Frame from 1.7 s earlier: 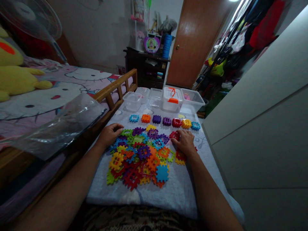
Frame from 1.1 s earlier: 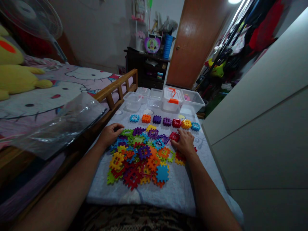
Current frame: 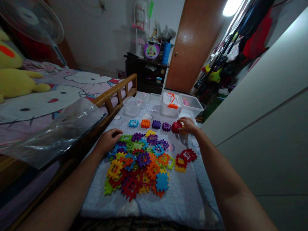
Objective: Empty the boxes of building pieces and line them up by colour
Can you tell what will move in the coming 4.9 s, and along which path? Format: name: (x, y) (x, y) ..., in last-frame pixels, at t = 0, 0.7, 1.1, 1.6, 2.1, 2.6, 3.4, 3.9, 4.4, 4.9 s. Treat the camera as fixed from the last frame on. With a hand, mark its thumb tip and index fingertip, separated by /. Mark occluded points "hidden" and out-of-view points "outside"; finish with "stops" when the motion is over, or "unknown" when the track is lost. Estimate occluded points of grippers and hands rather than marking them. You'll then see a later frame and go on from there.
dark purple square building piece: (163, 144) (163, 144) (163, 144) (163, 143) (163, 143) (173, 140) (173, 143) hidden hidden hidden
dark purple open square piece: hidden hidden hidden hidden hidden (161, 145) (163, 144) (171, 143) stops
right hand: (178, 129)/(177, 123) (182, 129)/(182, 121) (181, 154)/(179, 146) (163, 146)/(165, 144) (165, 145)/(166, 143) (173, 142)/(172, 141) (169, 142)/(168, 142) (177, 142)/(176, 142) (170, 145)/(172, 138) (170, 147)/(172, 138)

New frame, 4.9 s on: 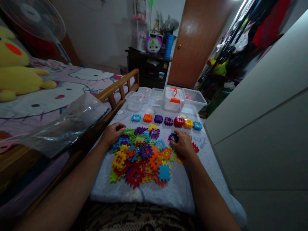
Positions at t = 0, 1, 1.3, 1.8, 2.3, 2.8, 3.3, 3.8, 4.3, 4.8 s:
dark purple open square piece: (173, 137) (173, 137) (166, 122) (159, 116) stops
purple patterned square piece: (154, 133) (154, 133) (154, 133) (154, 133) (154, 133) (154, 133) (154, 134) (167, 135) stops
left hand: (126, 129)/(126, 128) (126, 129)/(126, 129) (126, 129)/(126, 128) (125, 129)/(126, 128) (125, 129)/(126, 128) (125, 129)/(126, 128) (126, 129)/(126, 128) (126, 128)/(126, 129) (130, 127)/(129, 128) (134, 131)/(135, 130)
right hand: (172, 140)/(174, 132) (171, 141)/(174, 135) (165, 127)/(166, 119) (158, 121)/(159, 114) (158, 122)/(159, 114) (159, 120)/(160, 112) (158, 133)/(156, 130) (170, 138)/(168, 136) (169, 141)/(167, 136) (169, 140)/(167, 134)

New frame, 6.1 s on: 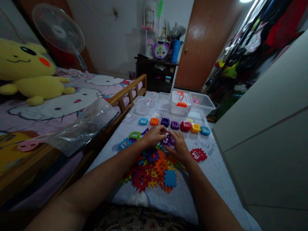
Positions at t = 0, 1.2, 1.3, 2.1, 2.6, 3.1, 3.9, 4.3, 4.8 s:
purple cut-out square piece: (168, 138) (175, 139) (175, 139) (175, 139) (176, 128) (175, 122) stops
left hand: (166, 137)/(167, 134) (134, 131)/(132, 130) stops
right hand: (165, 145)/(166, 132) (174, 144)/(176, 136) (174, 144)/(176, 136) (173, 144)/(176, 137) (175, 134)/(176, 126) (176, 127)/(176, 121) (176, 127)/(176, 121) (176, 127)/(176, 118) (174, 146)/(173, 140)

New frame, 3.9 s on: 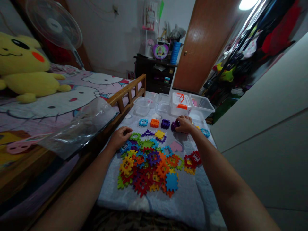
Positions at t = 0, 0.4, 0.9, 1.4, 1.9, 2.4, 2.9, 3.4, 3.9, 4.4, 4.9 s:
yellow solid square piece: (160, 135) (160, 135) (160, 135) (160, 135) (159, 134) (173, 134) (197, 128) stops
red hollow square frame piece: (189, 162) (189, 162) (189, 162) (189, 162) (189, 162) (189, 162) (189, 162) (189, 162) (189, 162) (188, 156) (184, 146)
right hand: (176, 129)/(176, 122) (176, 129)/(176, 120) (174, 149)/(173, 142) (175, 147)/(172, 147) (159, 137)/(160, 133) (177, 140)/(173, 130) (200, 132)/(197, 124) (196, 134)/(195, 124) (196, 146)/(194, 139) (189, 162)/(186, 151) (182, 151)/(182, 144)

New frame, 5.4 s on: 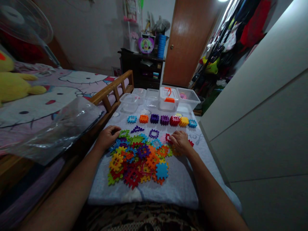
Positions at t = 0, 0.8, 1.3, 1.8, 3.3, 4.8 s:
red patterned square piece: hidden (181, 141) (178, 137) (178, 137) (178, 137) (176, 120)
red cut-out square piece: (191, 144) hidden hidden (188, 142) (182, 135) (176, 117)
right hand: (170, 137)/(170, 141) (179, 145)/(180, 137) (179, 135)/(177, 138) (186, 141)/(187, 133) (178, 138)/(180, 131) (177, 122)/(176, 115)

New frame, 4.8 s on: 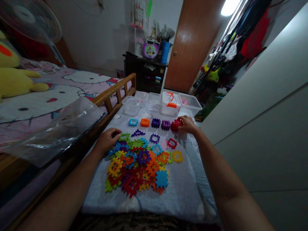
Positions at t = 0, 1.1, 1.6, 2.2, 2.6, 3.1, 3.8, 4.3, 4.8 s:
dark purple cut-out square piece: (143, 158) (143, 158) (143, 158) (143, 158) (144, 157) (151, 141) (157, 122) stops
left hand: (122, 135)/(121, 134) (122, 135)/(121, 134) (123, 136)/(123, 136) (133, 140)/(133, 138) (146, 166)/(150, 155) (152, 142)/(155, 140) (155, 134)/(159, 132) (152, 142)/(155, 136) (146, 163)/(150, 151)
right hand: (179, 128)/(177, 120) (176, 128)/(176, 119) (170, 146)/(169, 140) (170, 144)/(168, 142) (172, 143)/(169, 142) (177, 141)/(175, 140) stops

